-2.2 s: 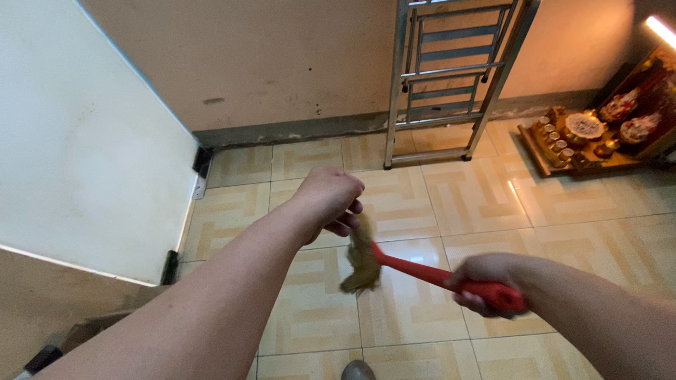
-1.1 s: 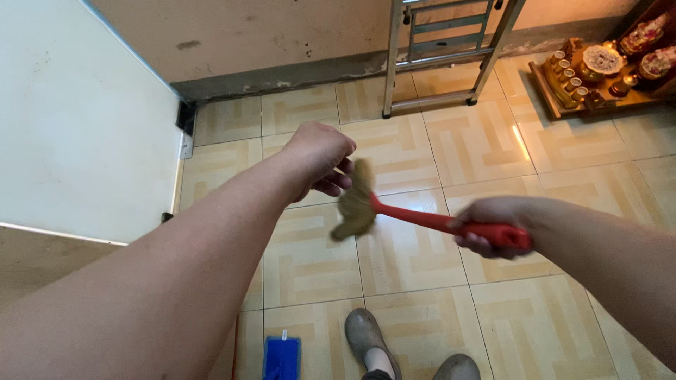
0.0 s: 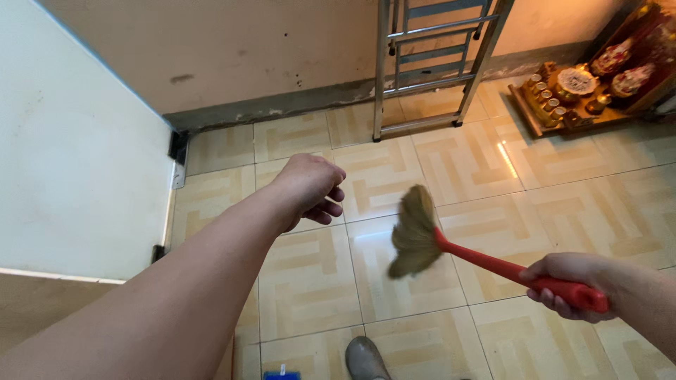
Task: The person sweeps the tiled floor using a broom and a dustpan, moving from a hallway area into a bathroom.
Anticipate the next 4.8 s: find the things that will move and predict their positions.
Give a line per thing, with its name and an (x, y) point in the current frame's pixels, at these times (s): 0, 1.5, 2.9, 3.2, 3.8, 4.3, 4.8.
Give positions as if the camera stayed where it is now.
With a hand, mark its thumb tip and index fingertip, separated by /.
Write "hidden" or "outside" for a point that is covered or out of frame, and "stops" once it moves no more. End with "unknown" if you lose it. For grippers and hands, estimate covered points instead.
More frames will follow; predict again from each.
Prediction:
straw broom with red handle: (469, 254) (460, 244) (528, 248) outside (586, 330) outside outside
left hand: (339, 175)/(341, 180) (387, 195)/(389, 201) (567, 163)/(558, 170) (583, 183)/(573, 192) (615, 235)/(600, 246) (648, 283)/(632, 289) (659, 310)/(638, 316)
right hand: (520, 277)/(531, 290) (522, 268)/(537, 286) (553, 295)/(551, 309) outside outside outside outside

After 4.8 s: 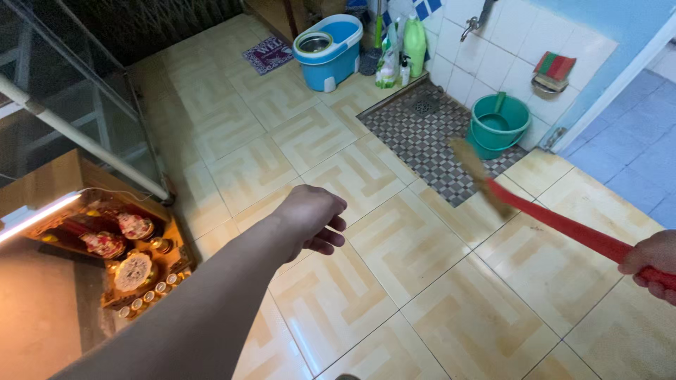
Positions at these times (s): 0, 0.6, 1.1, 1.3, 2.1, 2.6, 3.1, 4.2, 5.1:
straw broom with red handle: (539, 212) (479, 286) (653, 350) outside (548, 340) (468, 321) (443, 232) (338, 201) (262, 297)
left hand: (339, 204)/(342, 211) (374, 208)/(375, 213) (429, 217)/(435, 224) (457, 234)/(458, 239) (411, 214)/(419, 220) (324, 207)/(327, 214) (295, 197)/(300, 204) (249, 315)/(253, 311) outside
right hand: (619, 274)/(633, 280) (552, 323)/(566, 334) outside outside outside outside (535, 263)/(547, 262) (383, 169)/(390, 159) (279, 228)/(274, 211)

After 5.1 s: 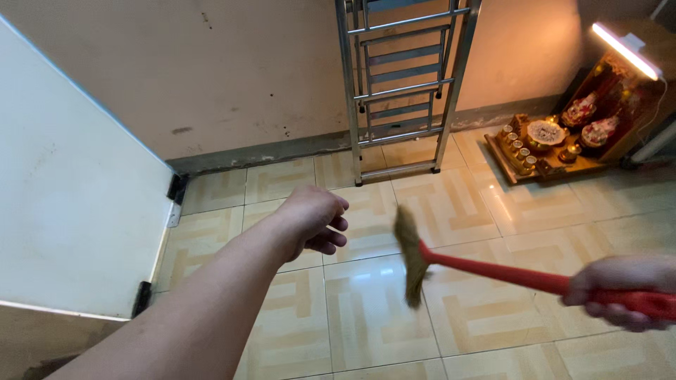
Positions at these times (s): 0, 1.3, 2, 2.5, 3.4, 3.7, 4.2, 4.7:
straw broom with red handle: (475, 267) (441, 218) (389, 245) (324, 235) (292, 263) (314, 247) (279, 259) (363, 268)
blue long-handled dustpan: outside outside outside outside outside (249, 346) outside outside
left hand: (340, 204)/(346, 209) (276, 209)/(283, 210) (236, 250)/(246, 252) (154, 337)/(141, 347) (218, 350)/(234, 364) (250, 329)/(267, 332) (223, 369)/outside outside
right hand: (574, 302)/(606, 301) (539, 240)/(550, 240) (431, 263)/(441, 261) (319, 209)/(327, 218) (295, 273)/(303, 274) (322, 258)/(327, 253) (303, 258)/(310, 258) (398, 261)/(406, 264)

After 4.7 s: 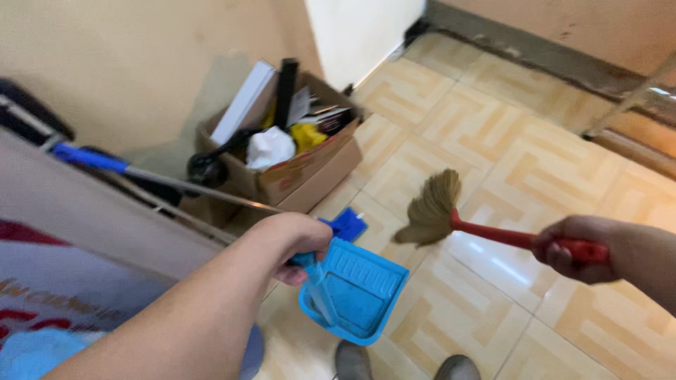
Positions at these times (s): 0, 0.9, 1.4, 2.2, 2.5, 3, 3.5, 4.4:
straw broom with red handle: (484, 231) (379, 140) (468, 226) (482, 231) (542, 288) (558, 215) (622, 350) outside
blue long-handled dustpan: (351, 291) (399, 153) (335, 118) (386, 131) (413, 133) (569, 119) (597, 168) outside
left hand: (321, 262)/(314, 261) (320, 154)/(307, 167) (306, 142)/(300, 149) (333, 156)/(325, 155) (346, 155)/(338, 151) (411, 152)/(401, 149) (428, 167)/(418, 163) (536, 173)/(519, 173)
right hand: (534, 241)/(541, 248) (422, 163)/(430, 171) (520, 253)/(525, 263) (528, 262)/(528, 273) (586, 335)/(597, 344) (635, 263)/(621, 272) outside outside

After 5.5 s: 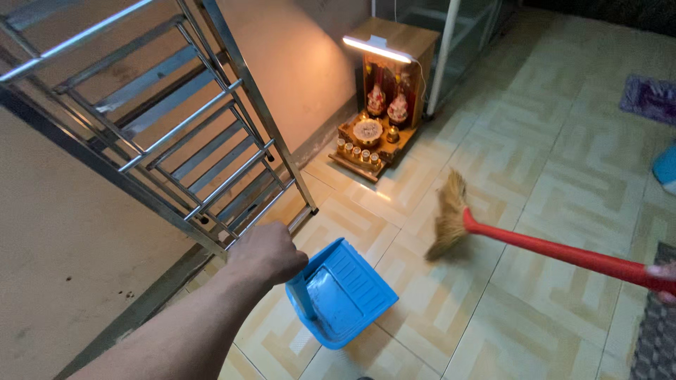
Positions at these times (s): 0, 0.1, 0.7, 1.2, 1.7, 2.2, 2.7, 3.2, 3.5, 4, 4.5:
straw broom with red handle: (512, 239) (522, 228) (453, 248) (453, 180) (381, 247) (394, 191) (344, 263) (373, 188) (350, 188) (241, 210) (234, 174)
blue long-handled dustpan: (338, 294) (343, 295) (345, 307) (295, 372) (268, 360) outside outside (229, 374) (228, 323) (176, 278) (182, 251)
left hand: (295, 259)/(281, 255) (296, 260)/(284, 256) (275, 296)/(265, 292) (220, 366)/(201, 361) outside outside outside outside (178, 339)/(159, 326) (125, 301)/(107, 297) (133, 277)/(115, 270)
right hand: (609, 297)/(620, 303) (606, 290)/(617, 296) (512, 248)/(523, 250) (511, 211)/(524, 207) (421, 241)/(430, 235) (444, 206)/(451, 198) (390, 246)/(401, 238) (413, 188)/(420, 184) (372, 190)/(379, 188) (277, 218)/(282, 215) (306, 147)/(313, 143)

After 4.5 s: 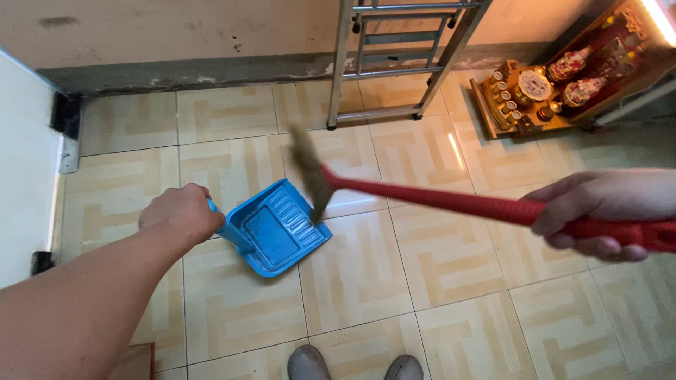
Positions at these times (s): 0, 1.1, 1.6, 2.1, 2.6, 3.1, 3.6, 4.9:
straw broom with red handle: (396, 192) (343, 212) (292, 355) (382, 249) (345, 359) (460, 270) (385, 341) (501, 309)
blue long-handled dustpan: (274, 229) (262, 328) outside outside (248, 379) (270, 362) (274, 355) (314, 352)
left hand: (214, 223)/(204, 201) (176, 379)/(159, 359) outside outside outside (212, 356)/(204, 341) (213, 350)/(208, 338) (268, 323)/(264, 303)
right hand: (530, 230)/(541, 231) (440, 246)/(449, 244) outside/(391, 368) (492, 294)/(489, 278) outside/(452, 378) (535, 310)/(546, 313) outside (601, 378)/outside

